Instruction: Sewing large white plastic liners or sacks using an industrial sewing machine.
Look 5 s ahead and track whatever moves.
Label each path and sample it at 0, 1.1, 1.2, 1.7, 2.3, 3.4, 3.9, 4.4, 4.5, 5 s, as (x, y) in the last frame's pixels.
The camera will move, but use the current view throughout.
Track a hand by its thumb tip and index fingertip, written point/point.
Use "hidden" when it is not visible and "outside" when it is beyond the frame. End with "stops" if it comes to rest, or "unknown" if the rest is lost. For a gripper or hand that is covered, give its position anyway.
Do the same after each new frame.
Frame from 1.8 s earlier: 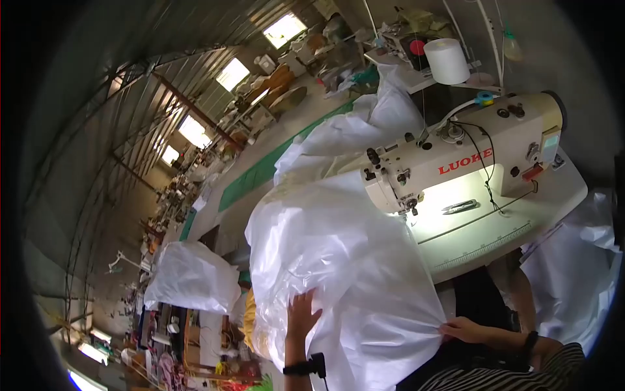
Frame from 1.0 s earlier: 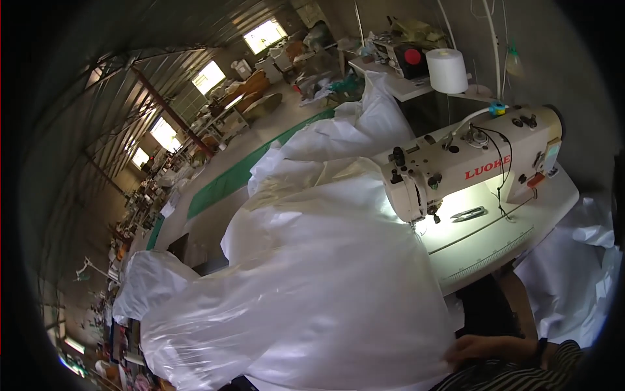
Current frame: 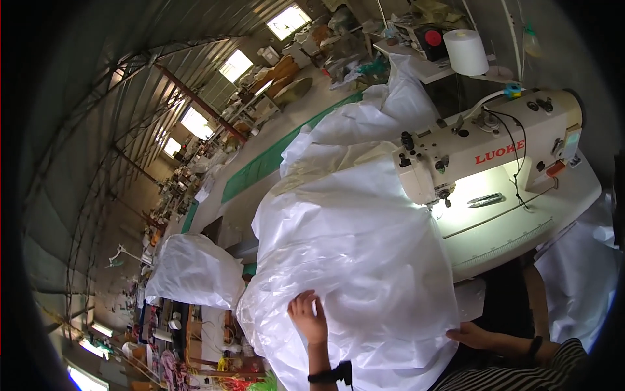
large white plastic liner: (352, 264) (347, 254) (348, 254) (348, 260) (353, 258) (356, 284) (363, 278) (359, 278) (362, 275) (356, 273)
left hand: (318, 301)/(317, 299) (286, 242)/(278, 229) (279, 239)/(274, 229) (194, 231)/(176, 210) (160, 304)/(155, 283) (343, 331)/(335, 310) (433, 251)/(431, 232) (427, 255)/(428, 238) (431, 253)/(432, 236) (427, 242)/(430, 230)
right hand: (447, 335)/(442, 335) (451, 323)/(452, 327) (451, 323)/(452, 327) (446, 316)/(446, 319) (445, 321)/(443, 321) (449, 351)/(446, 360) (467, 333)/(469, 329) (456, 289)/(453, 275) (456, 280)/(456, 263) (450, 260)/(457, 257)

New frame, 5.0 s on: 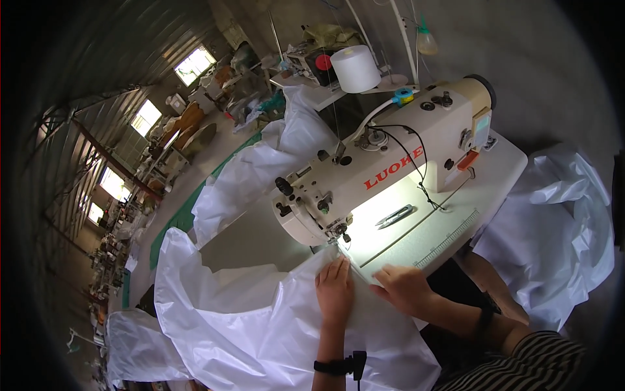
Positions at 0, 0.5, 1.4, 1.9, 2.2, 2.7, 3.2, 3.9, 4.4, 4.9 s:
large white plastic liner: (283, 325) (282, 324) (291, 316) (296, 322) (294, 327) (292, 329) (289, 335) (282, 319) (267, 306) (257, 293)
left hand: (348, 274)/(347, 262) (352, 274)/(348, 259) (376, 336)/(378, 326) (384, 371)/(377, 363) (370, 383)/(367, 381) (379, 389)/(379, 387) outside (413, 387)/(415, 378) (393, 358)/(396, 345) (359, 299)/(360, 290)
right hand: (376, 287)/(384, 282) (363, 279)/(361, 274) (377, 282)/(383, 279) (421, 390)/(412, 389) (411, 362)/(412, 354) outside outside (378, 336)/(366, 324) (375, 307)/(371, 287) (350, 268)/(353, 266)

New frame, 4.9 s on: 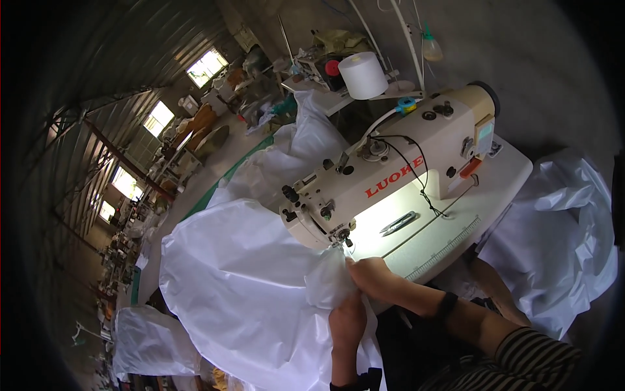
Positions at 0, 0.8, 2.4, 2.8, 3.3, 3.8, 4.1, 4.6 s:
large white plastic liner: (264, 293) (266, 301) (266, 321) (270, 300) (288, 303) (282, 309) stops
left hand: (360, 302)/(361, 293) (356, 322)/(347, 311) (311, 364)/(290, 357) (306, 346)/(282, 337) (277, 334)/(265, 320) (370, 376)/(341, 362) outside outside
right hand: (353, 272)/(356, 270) (389, 314)/(377, 292) (403, 327)/(397, 322) (383, 360)/(373, 352) (437, 338)/(435, 332) (376, 362)/(361, 351) (383, 357)/(370, 346) outside

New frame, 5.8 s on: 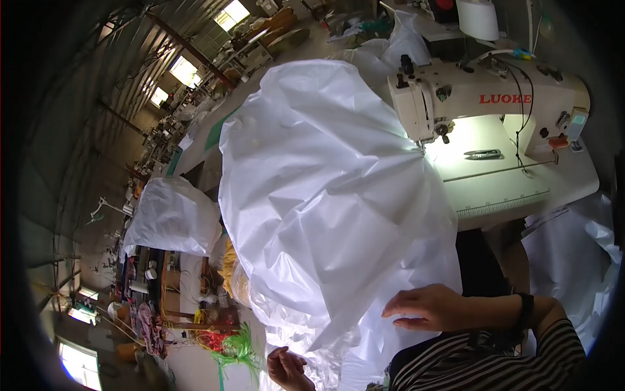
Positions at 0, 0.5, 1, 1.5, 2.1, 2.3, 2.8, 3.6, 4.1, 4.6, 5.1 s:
large white plastic liner: (332, 205) (330, 215) (339, 212) (341, 212) (334, 221) (335, 219) (336, 217) (344, 237) (347, 249) (342, 233) (336, 192)
left hand: (283, 351)/(289, 348) (366, 376)/(347, 343) (380, 359)/(381, 351) (385, 370)/(386, 361) (354, 359)/(354, 356) (349, 358)/(347, 353) (328, 352)/(329, 347) (391, 377)/(399, 371) (396, 376)/(401, 368) (411, 376)/(415, 370) (432, 375)/(444, 367)
right hand: (396, 328)/(387, 317) outside/(352, 387) outside outside outside outside (412, 359)/(408, 354) outside outside (445, 293)/(439, 278) (440, 222)/(440, 204)

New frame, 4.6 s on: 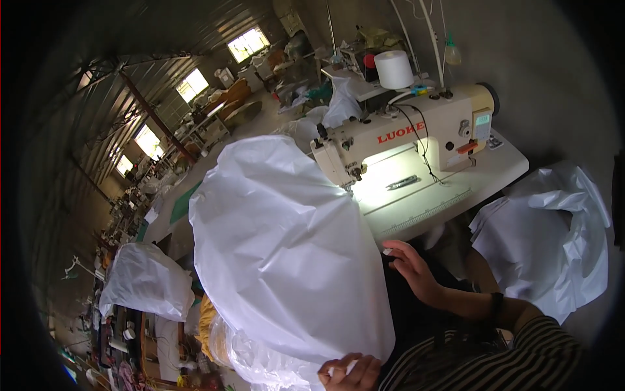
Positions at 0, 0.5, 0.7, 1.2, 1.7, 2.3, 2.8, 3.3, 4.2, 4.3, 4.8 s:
large white plastic liner: (288, 254) (283, 215) (284, 206) (289, 192) (291, 197) (298, 207) (296, 205) (288, 201) (294, 191) (291, 190) (287, 193)
left hand: (379, 368)/(378, 360) (405, 370)/(414, 359) (402, 360)/(409, 350) (379, 296)/(379, 294) (388, 276)/(387, 272) (334, 321)/(330, 321) (304, 310)/(294, 312) (294, 254)/(288, 255) (352, 221)/(357, 209) (349, 222)/(358, 209) (349, 225)/(360, 212)
right hand: (383, 288)/(373, 278) (377, 245)/(375, 231) (378, 254)/(371, 232) (369, 236)/(363, 215) (369, 229)/(367, 214) (397, 275)/(391, 250) (384, 270)/(377, 245) (370, 229)/(362, 214) (370, 213)/(371, 211) (371, 190)/(372, 195) (368, 182)/(368, 187)

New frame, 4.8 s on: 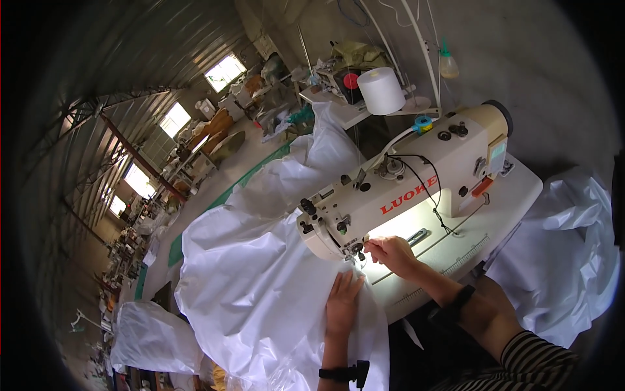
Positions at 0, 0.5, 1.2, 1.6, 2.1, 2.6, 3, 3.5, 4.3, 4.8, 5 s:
large white plastic liner: (275, 298) (276, 297) (282, 309) stops
left hand: (351, 293)/(362, 278) (350, 297)/(361, 283) (357, 309)/(366, 295) (374, 317)/(369, 307) (382, 324)/(377, 320) (389, 326)/(383, 317) (389, 325)/(384, 319) (382, 321)/(379, 318) (380, 328)/(376, 325) (370, 330)/(368, 327) (368, 331)/(364, 327)
right hand: (367, 248)/(368, 251) (390, 261)/(376, 251) (393, 277)/(382, 257) (388, 308)/(376, 281) (389, 323)/(374, 311) (403, 318)/(395, 275) (408, 308)/(379, 279) (402, 309)/(376, 292) (409, 304)/(380, 291) (405, 319)/(383, 290) (410, 303)/(378, 293)

